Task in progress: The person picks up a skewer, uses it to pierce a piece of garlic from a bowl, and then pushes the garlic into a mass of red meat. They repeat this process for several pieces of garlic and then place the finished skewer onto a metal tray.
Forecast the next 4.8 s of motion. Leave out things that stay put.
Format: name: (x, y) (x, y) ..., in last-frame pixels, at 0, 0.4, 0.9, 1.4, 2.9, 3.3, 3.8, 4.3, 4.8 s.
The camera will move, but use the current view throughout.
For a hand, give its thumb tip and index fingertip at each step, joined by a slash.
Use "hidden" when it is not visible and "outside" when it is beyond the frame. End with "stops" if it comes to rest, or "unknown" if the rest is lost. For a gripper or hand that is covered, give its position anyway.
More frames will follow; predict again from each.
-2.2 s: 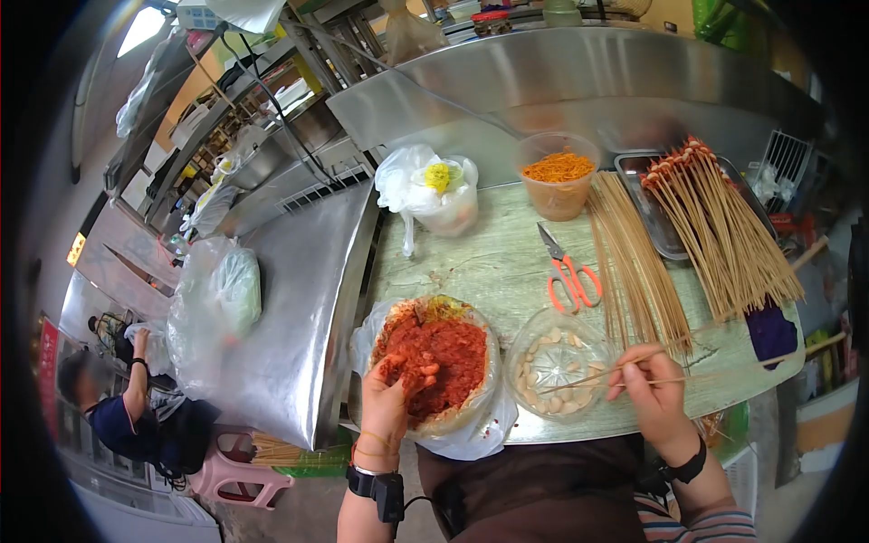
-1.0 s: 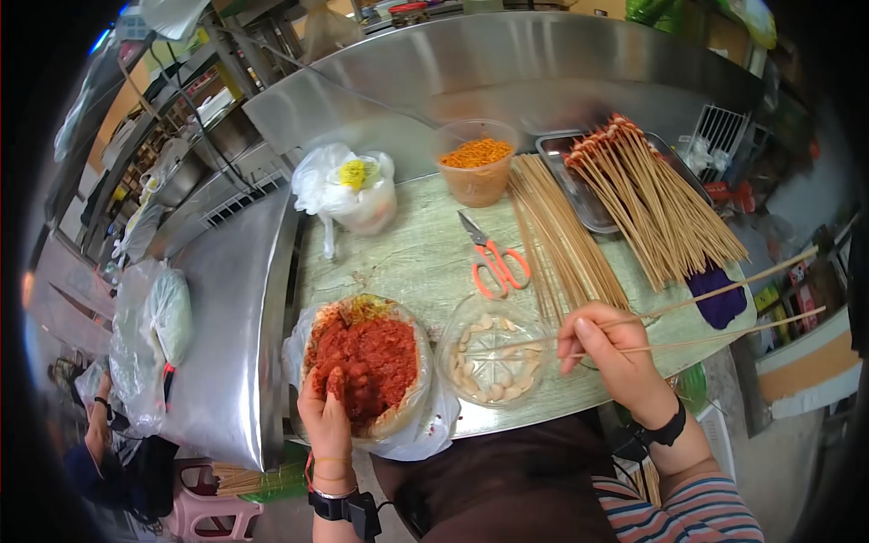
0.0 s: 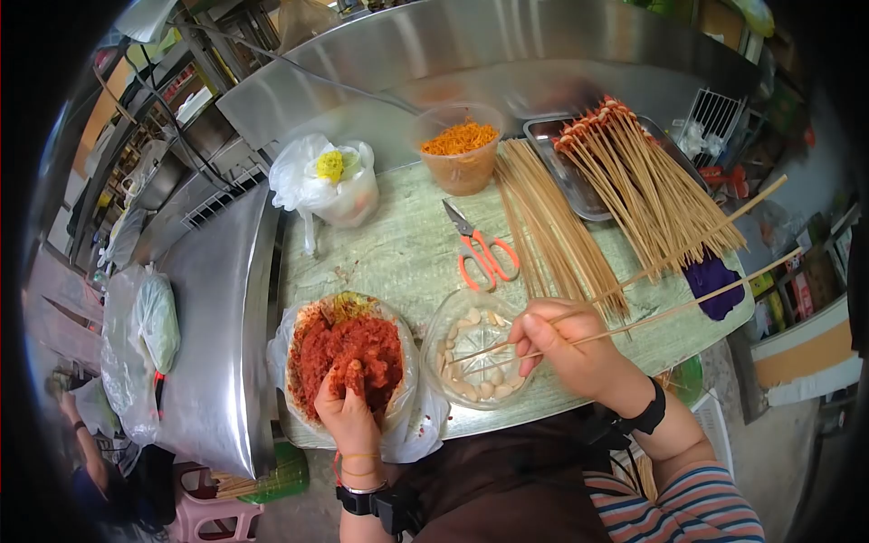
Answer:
pair of bamboo skewers: (611, 314) (532, 394) (466, 440) (460, 436) (496, 443) (473, 441) (482, 418) (644, 169) hidden
garlic piece: (449, 361) (341, 377) (332, 366) (327, 366) (329, 367) (328, 361) (328, 368) (582, 98) hidden
piece of red marinated meat: (345, 375) (341, 378) (336, 374) (335, 371) (327, 375) (326, 374) (326, 378) (584, 100) hidden
left hand: (355, 367)/(358, 356) (329, 371)/(349, 349) (347, 369)/(345, 348) (339, 366)/(341, 348) (337, 379)/(334, 353) (336, 377)/(328, 354) (319, 377)/(320, 351) (336, 373)/(309, 347) (320, 366)/(309, 344)
right hand: (528, 325)/(522, 350) (494, 384)/(472, 383) (424, 433)/(413, 420) (432, 424)/(422, 411) (461, 429)/(446, 423) (430, 431)/(419, 423) (425, 411)/(414, 400) (638, 167)/(624, 157) (610, 185)/(596, 182)

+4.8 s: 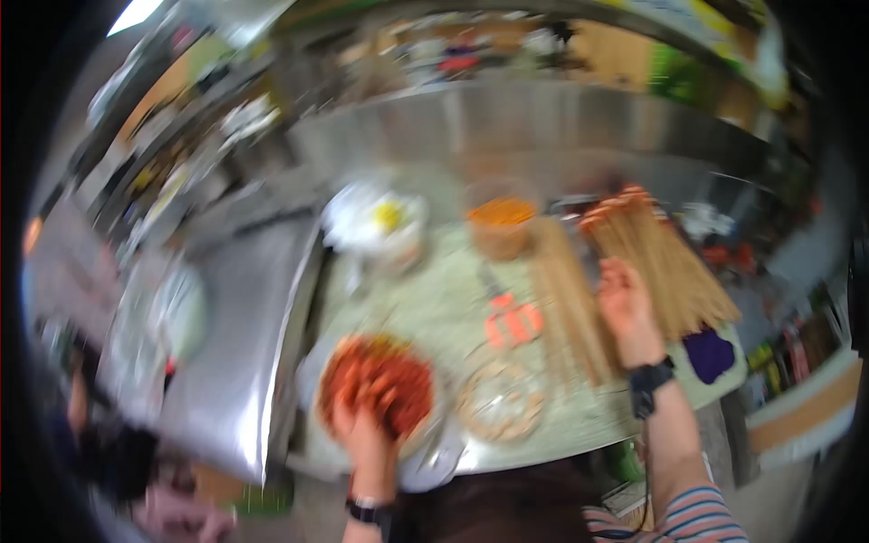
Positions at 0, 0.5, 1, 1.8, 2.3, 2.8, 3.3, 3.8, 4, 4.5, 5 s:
left hand: (364, 388)/(353, 368) (335, 382)/(328, 360) (353, 382)/(343, 362) (378, 381)/(373, 360) (370, 390)/(371, 366) (353, 385)/(354, 363) (360, 384)/(357, 362) (337, 386)/(332, 362) (339, 385)/(332, 363) (316, 384)/(310, 364) (294, 381)/(285, 362)
right hand: (623, 265)/(612, 262) (387, 489)/(385, 479) (396, 489)/(395, 481) (407, 485)/(408, 477) (423, 471)/(414, 453) (411, 491)/(383, 478) (405, 493)/(366, 496) (410, 499)/(379, 493) (404, 499)/(376, 494) (394, 502)/(372, 490) (383, 496)/(362, 477)

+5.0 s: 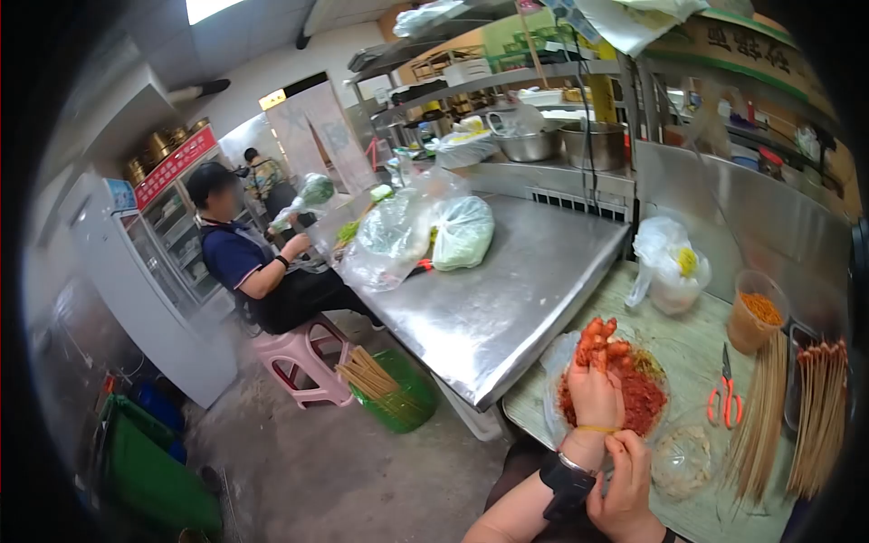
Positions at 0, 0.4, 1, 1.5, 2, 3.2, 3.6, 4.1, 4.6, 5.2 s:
left hand: (600, 346)/(597, 327) (590, 356)/(587, 338) (594, 364)/(590, 345) (597, 373)/(592, 351) (601, 372)/(598, 351) (595, 373)/(595, 354) (599, 376)/(598, 357) (600, 375)/(600, 355) (598, 372)/(598, 352) (615, 381)/(614, 366)
right hand: (608, 472)/(615, 447) (608, 479)/(614, 446) (611, 497)/(616, 467) (613, 495)/(618, 468) (611, 490)/(617, 458) (603, 501)/(604, 473) (606, 494)/(610, 465) (603, 494)/(607, 471) (613, 497)/(612, 482) (762, 422)/(767, 420)

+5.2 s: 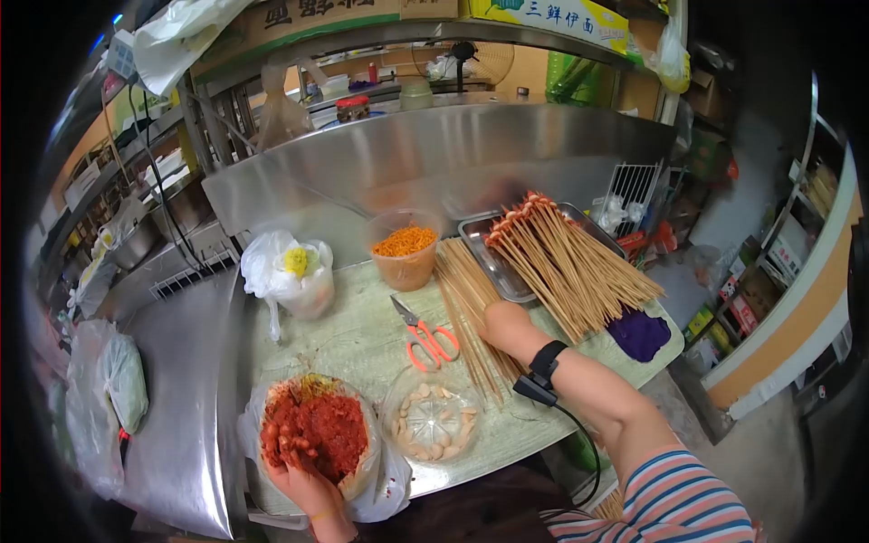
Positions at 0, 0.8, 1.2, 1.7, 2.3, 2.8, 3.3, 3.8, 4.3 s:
pair of bamboo skewers: hidden (562, 263) (546, 339) (550, 355) (529, 377) (532, 377) (530, 376) (524, 379) (501, 398)
left hand: (283, 438)/(272, 425) (259, 441)/(245, 426) (309, 449)/(308, 434) (287, 440)/(284, 429) (319, 451)/(317, 446) (302, 443)/(302, 438) (292, 456)/(290, 439) (299, 447)/(297, 430) (314, 433)/(313, 424)
right hand: (483, 326)/(488, 319) (548, 264)/(544, 270) (531, 339)/(527, 337) (522, 366)/(519, 361) (502, 389)/(498, 383) (502, 393)/(497, 387) (497, 393)/(493, 388) (496, 390)/(491, 386) (453, 414)/(450, 417)

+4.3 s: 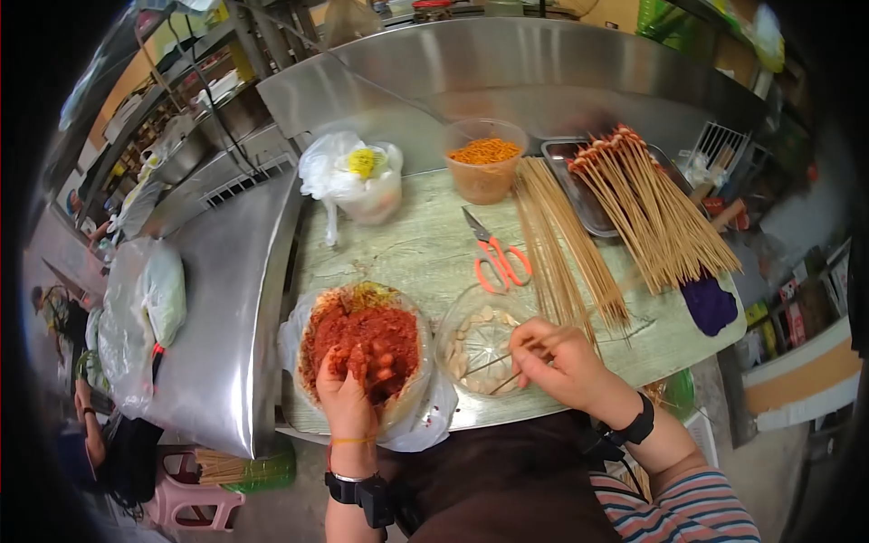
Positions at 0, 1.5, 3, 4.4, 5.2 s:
pair of bamboo skewers: (577, 339) (603, 274) (621, 388) (650, 321) (644, 336)
garlic piece: hidden (481, 352) (464, 346) (486, 344) (436, 330)
piece of red marinated meat: (352, 361) (366, 355) (440, 357) (452, 351) (429, 340)
left hand: (359, 350)/(360, 339) (371, 350)/(373, 337) (459, 362)/(454, 340) (458, 347)/(461, 330) (426, 342)/(429, 323)
right hand: (522, 348)/(517, 351) (562, 279)/(552, 310) (598, 392)/(582, 375) (654, 296)/(616, 323) (622, 315)/(589, 333)

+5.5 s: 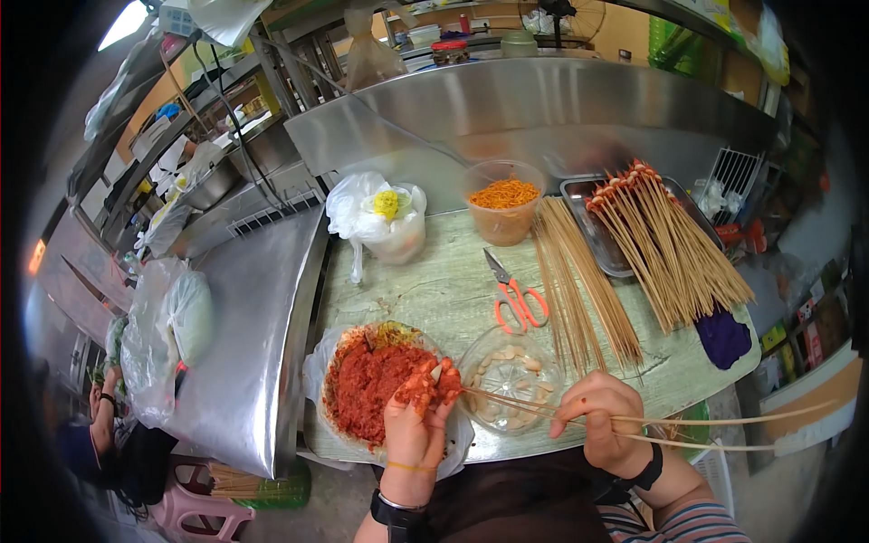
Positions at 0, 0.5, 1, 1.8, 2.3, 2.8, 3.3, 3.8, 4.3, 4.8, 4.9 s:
pair of bamboo skewers: (627, 428) (603, 440) (590, 426) (581, 439) (518, 455) (477, 443) (673, 240) (662, 231) hidden hidden hidden
garlic piece: (436, 372) (429, 377) (425, 378) (416, 380) (379, 378) (353, 383) (596, 153) hidden hidden hidden hidden
piece of red marinated meat: (429, 383) (422, 386) (418, 387) (410, 388) (376, 386) (350, 388) (597, 155) hidden hidden hidden hidden
left hand: (425, 383)/(431, 365) (418, 387)/(424, 367) (420, 390)/(423, 368) (411, 389)/(413, 369) (376, 386)/(376, 369) (352, 387)/(350, 369) (351, 391)/(343, 366) (355, 388)/(343, 368) (362, 390)/(344, 370) (361, 390)/(352, 368) (362, 389)/(353, 368)
right hand: (599, 410)/(568, 415) (557, 427)/(538, 423) (561, 418)/(536, 415) (529, 421)/(511, 422) (447, 430)/(445, 425) (433, 431)/(429, 422) (685, 243)/(670, 231) (667, 223)/(654, 222) (710, 463)/(703, 477) (678, 517)/(647, 520) (674, 521)/(644, 523)

